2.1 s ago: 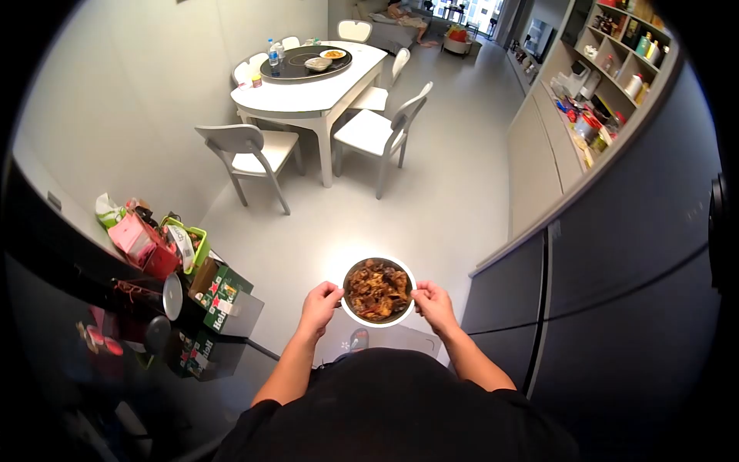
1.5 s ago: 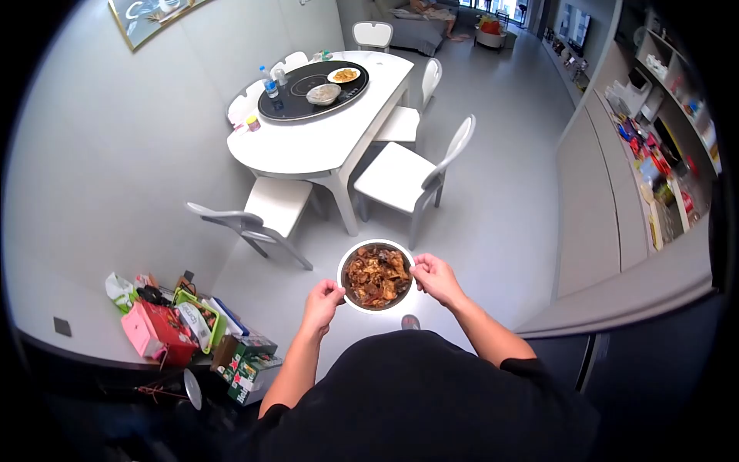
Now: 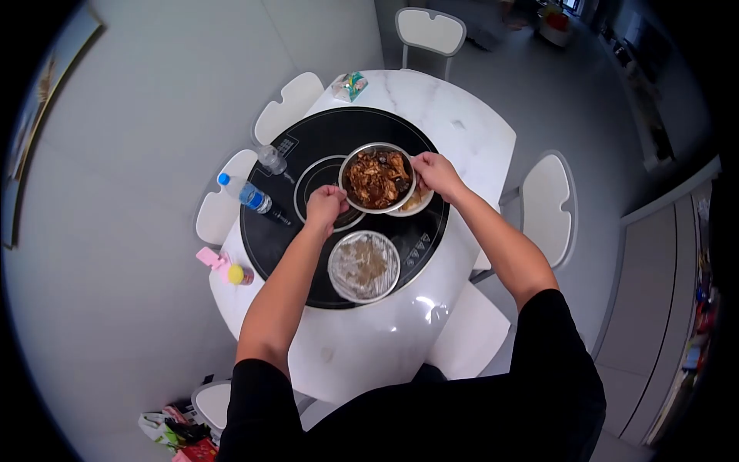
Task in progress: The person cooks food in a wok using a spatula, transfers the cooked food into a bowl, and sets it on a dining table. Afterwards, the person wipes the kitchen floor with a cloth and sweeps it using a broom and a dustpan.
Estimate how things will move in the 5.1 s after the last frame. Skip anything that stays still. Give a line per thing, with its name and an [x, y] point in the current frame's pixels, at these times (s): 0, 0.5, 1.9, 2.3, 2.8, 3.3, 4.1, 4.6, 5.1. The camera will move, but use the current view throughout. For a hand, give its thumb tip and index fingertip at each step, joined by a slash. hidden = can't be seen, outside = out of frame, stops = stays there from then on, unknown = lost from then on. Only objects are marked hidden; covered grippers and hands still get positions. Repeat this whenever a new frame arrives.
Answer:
metal bowl of braised meat: [378, 178] [365, 137] [359, 136] [359, 136] [359, 136] hidden hidden hidden hidden
left hand: [343, 190]/[344, 191] [340, 145]/[340, 146] [274, 363]/[276, 366] [365, 423]/[361, 418] outside [451, 458]/[449, 453] outside outside outside
right hand: [412, 159]/[413, 170] [390, 119]/[392, 131] [514, 404]/[521, 396] outside outside outside outside outside outside

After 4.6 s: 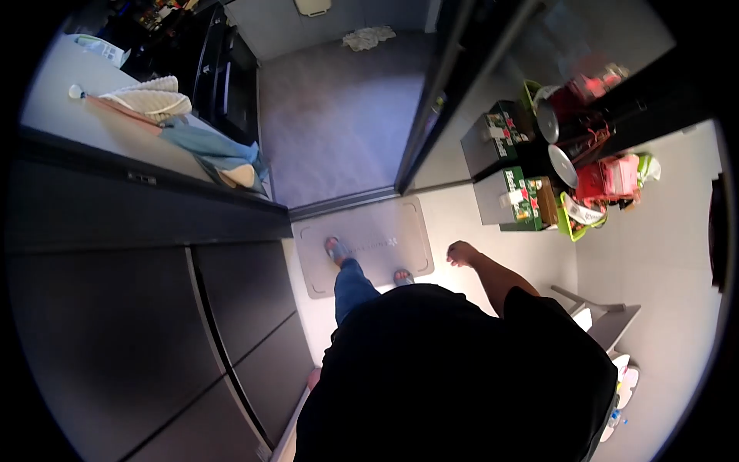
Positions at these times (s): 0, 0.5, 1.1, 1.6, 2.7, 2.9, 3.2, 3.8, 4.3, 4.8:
red broom with pink handle: hidden [486, 64] [493, 37] [504, 31] [496, 48] [508, 58] [492, 51] hidden hidden hidden
left hand: [322, 364]/[326, 368] [261, 178]/[262, 185] [270, 114]/[267, 120] [299, 53]/[298, 57] [303, 50]/[306, 54] [310, 52]/[311, 54] [308, 49]/[312, 51] [296, 59]/[300, 58] [354, 79]/[358, 80] [310, 93]/[313, 93]
right hand: [448, 260]/[448, 261] [350, 147]/[355, 150] [501, 54]/[504, 53] [535, 42]/[543, 41] [523, 51]/[525, 49] [539, 57]/[542, 62] [496, 51]/[504, 51] outside outside outside

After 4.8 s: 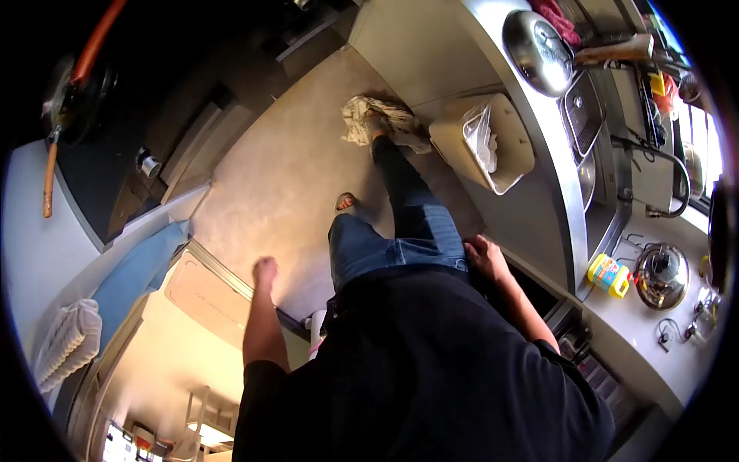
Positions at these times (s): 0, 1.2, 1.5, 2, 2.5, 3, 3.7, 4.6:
off-white floor cloth: [375, 120] [375, 120] [375, 120] [375, 120] [375, 120] [375, 120] [395, 198] [332, 109]
left hand: [273, 259]/[276, 261] [265, 295]/[271, 294] [343, 318]/[349, 318] [353, 318]/[359, 317] [366, 327]/[371, 325] [361, 333]/[365, 331] [343, 301]/[336, 300] [302, 324]/[290, 322]
right hand: [467, 246]/[468, 241] [368, 144]/[370, 138] [353, 136]/[353, 133] [354, 133]/[360, 133] [402, 217]/[402, 207] [386, 216]/[382, 192] [379, 234]/[370, 223] [258, 152]/[260, 138]

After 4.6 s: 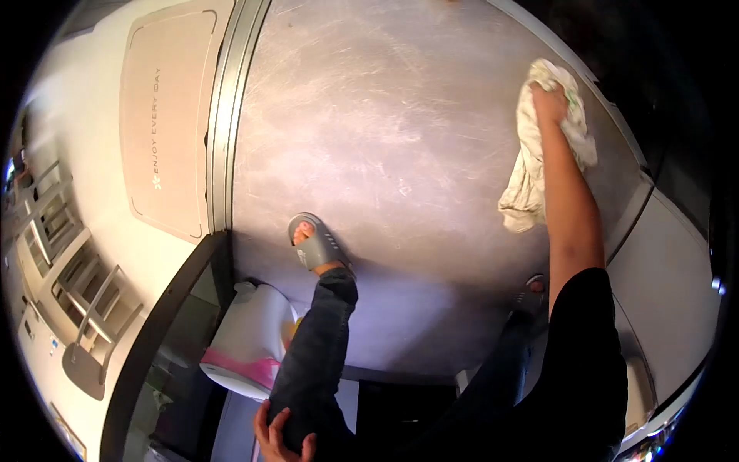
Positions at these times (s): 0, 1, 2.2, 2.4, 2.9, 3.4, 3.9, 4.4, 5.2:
off-white floor cloth: [540, 144] [439, 207] [483, 207] [422, 145] [519, 248] [459, 344] [452, 242] [445, 325] [410, 326]
left hand: [311, 435]/[285, 411] [310, 431]/[287, 403] [355, 429]/[353, 406] [359, 431]/[360, 409] [368, 430]/[376, 413] [383, 438]/[398, 422] [389, 426]/[405, 412] [391, 431]/[404, 419] [497, 426]/[508, 413]
right hand: [532, 84]/[555, 84] [418, 265]/[407, 256] [442, 200]/[462, 178] [400, 165]/[409, 149] [523, 284]/[535, 279] [472, 361]/[473, 361] [425, 284]/[437, 275] [442, 363]/[449, 362] [400, 376]/[389, 378]

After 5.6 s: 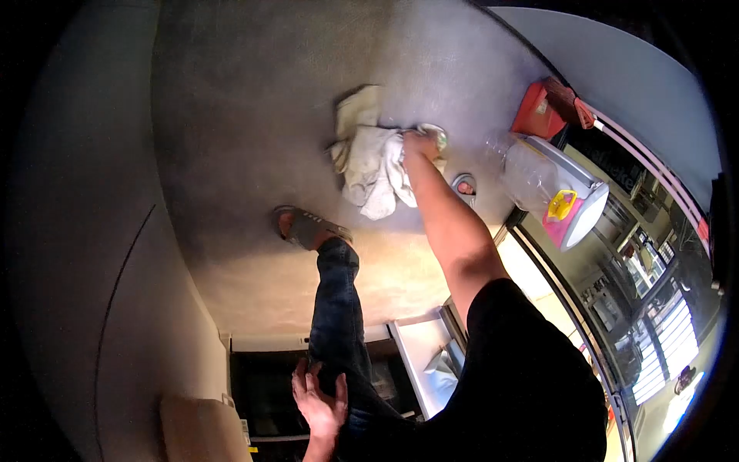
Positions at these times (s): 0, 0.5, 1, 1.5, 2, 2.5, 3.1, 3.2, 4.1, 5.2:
off-white floor cloth: [375, 156] [271, 112] [417, 230] [241, 295] [212, 240] stops
red broom with pink handle: [641, 156] [641, 156] [641, 156] [641, 156] [654, 190] [542, 189] [432, 377] [456, 366] [406, 125] [547, 170]
red long-handled dustpan: [538, 112] [538, 112] [538, 112] [538, 112] [546, 117] [338, 69] [271, 138] [241, 133] [223, 181] [259, 184]
left hand: [341, 378]/[317, 365] [357, 378]/[335, 367] [372, 364]/[356, 338] [222, 398]/[228, 379] [298, 307]/[293, 301] [587, 364]/[582, 352] [425, 420]/[452, 410] [394, 421]/[419, 424] outside outside/[307, 461]
right hand: [412, 133]/[425, 135] [307, 111]/[320, 72] [425, 336]/[425, 281] [648, 238]/[667, 221] [695, 250]/[697, 228] [628, 363]/[640, 344] outside outside [529, 353]/[522, 324] [624, 350]/[634, 334]

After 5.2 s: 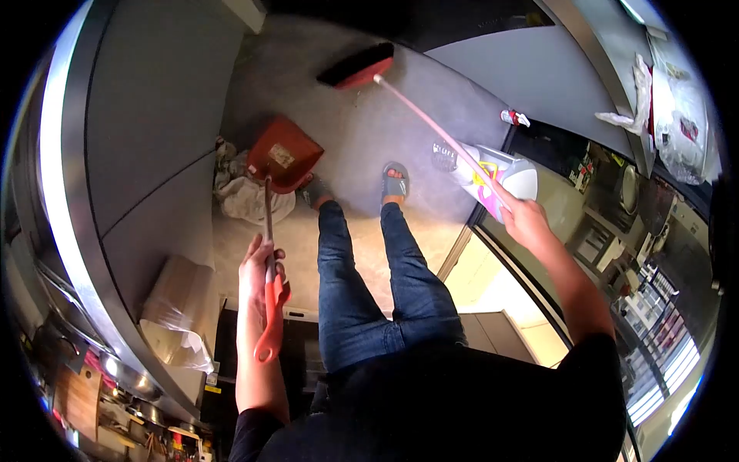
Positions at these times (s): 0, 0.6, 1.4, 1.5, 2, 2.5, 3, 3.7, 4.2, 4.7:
red broom with pink handle: [432, 127] [469, 164] [477, 182] [474, 183] [487, 183] [458, 187] [435, 180] [411, 206] [336, 246] [332, 248]
red long-handled dustpan: [283, 155] [324, 148] [311, 162] [289, 172] [312, 107] [361, 113] [329, 110] [303, 123] [292, 133] [283, 146]
left hand: [267, 243]/[272, 235] [338, 183]/[323, 201] [291, 160]/[267, 179] [261, 168]/[237, 181] [213, 207]/[229, 224] [346, 129]/[342, 136] [312, 127]/[308, 127] [267, 147]/[268, 150] [265, 170]/[264, 174] [256, 175]/[255, 174]
right hand: [505, 206]/[494, 181] [488, 247]/[492, 221] [473, 242]/[480, 221] [471, 241]/[478, 219] [486, 238]/[490, 220] [448, 255]/[460, 229] [435, 271]/[446, 241] [411, 297]/[421, 267] [367, 333]/[368, 302] [344, 310]/[341, 285]

